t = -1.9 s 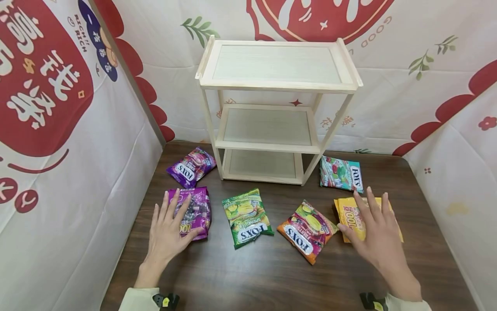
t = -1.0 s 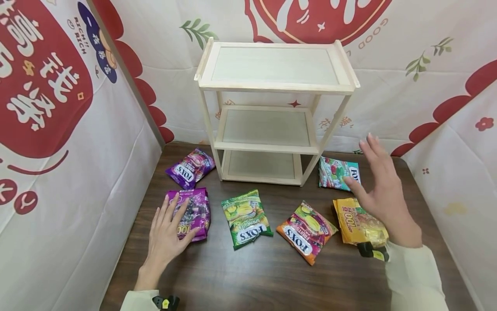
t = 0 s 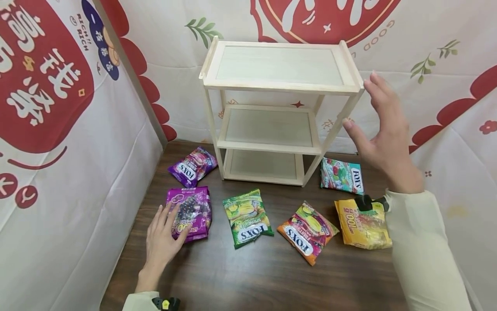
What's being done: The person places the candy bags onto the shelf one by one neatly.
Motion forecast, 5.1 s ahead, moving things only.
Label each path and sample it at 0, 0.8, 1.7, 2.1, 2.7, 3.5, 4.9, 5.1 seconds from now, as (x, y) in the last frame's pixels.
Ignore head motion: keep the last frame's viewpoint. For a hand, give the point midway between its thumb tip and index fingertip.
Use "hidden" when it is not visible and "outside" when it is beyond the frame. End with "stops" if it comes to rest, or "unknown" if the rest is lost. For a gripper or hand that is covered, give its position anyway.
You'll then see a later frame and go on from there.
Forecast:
green Fox's candy bag: (248, 219) (248, 219) (248, 219) (248, 219) (248, 219) (248, 219) (253, 210) (253, 210)
left hand: (192, 217) (192, 216) (217, 219) (227, 224) (247, 223) (264, 226) (266, 230) (266, 231)
right hand: (363, 104) (351, 85) (341, 87) (340, 86) (343, 76) stops

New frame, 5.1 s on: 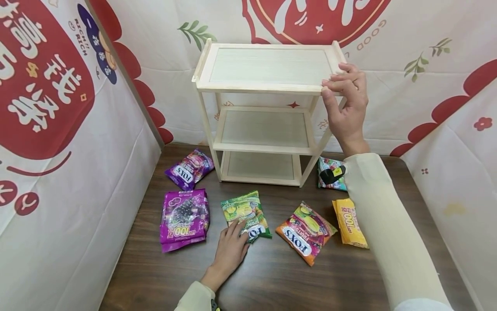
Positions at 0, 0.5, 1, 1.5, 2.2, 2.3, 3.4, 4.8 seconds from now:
green Fox's candy bag: (245, 219) (246, 219) (249, 217) (254, 217) stops
left hand: (256, 243) (254, 245) (255, 242) (258, 241) (258, 239) (259, 236) (255, 216) (255, 214)
right hand: (331, 84) (331, 86) (333, 76) (336, 71) stops

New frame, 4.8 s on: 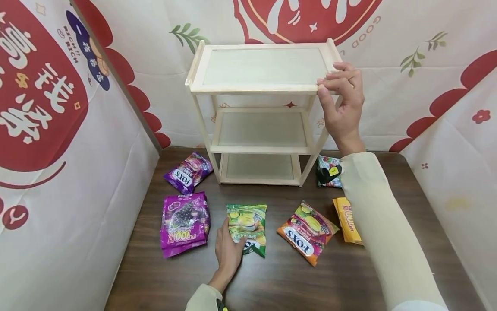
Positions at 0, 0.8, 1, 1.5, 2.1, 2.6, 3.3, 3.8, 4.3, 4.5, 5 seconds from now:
green Fox's candy bag: (246, 229) (245, 228) (246, 228) (248, 229) (247, 224) (246, 219) (247, 213) (245, 208) (244, 201) (242, 196) (233, 182)
left hand: (245, 227) (243, 226) (243, 227) (245, 226) (244, 222) (243, 217) (242, 211) (240, 207) (238, 202) (236, 196) (226, 185)

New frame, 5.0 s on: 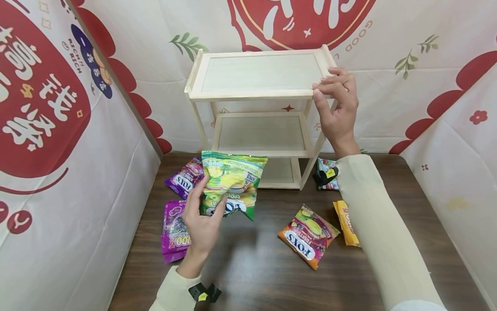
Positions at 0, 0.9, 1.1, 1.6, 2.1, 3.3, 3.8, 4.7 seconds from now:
green Fox's candy bag: (231, 185) (222, 161) (221, 155) (226, 141) (224, 127) (221, 90) (220, 70) (223, 50)
left hand: (224, 188) (213, 164) (212, 158) (215, 146) (212, 132) (209, 94) (207, 72) (211, 44)

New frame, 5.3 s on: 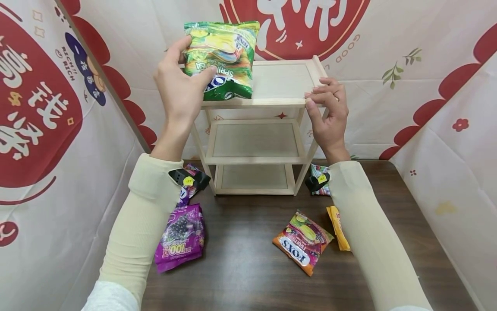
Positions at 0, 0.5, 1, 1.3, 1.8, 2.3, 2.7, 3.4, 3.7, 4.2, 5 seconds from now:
green Fox's candy bag: (221, 60) (223, 68) (222, 79) (223, 80) (220, 88) stops
left hand: (211, 51) (217, 56) (218, 55) (231, 61) (249, 93) (249, 96) (247, 101) (248, 99) (249, 101) (248, 99) (246, 98)
right hand: (315, 97) (316, 98) (314, 96) (315, 97) (319, 111) (319, 109) (319, 115) stops

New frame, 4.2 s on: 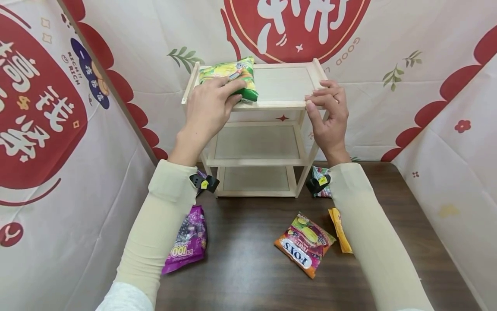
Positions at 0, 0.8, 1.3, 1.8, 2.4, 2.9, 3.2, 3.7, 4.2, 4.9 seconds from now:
left hand: (251, 91) (249, 89) (249, 92) (246, 103) (253, 148) (270, 191) (277, 207) (288, 225) (293, 231) (295, 234)

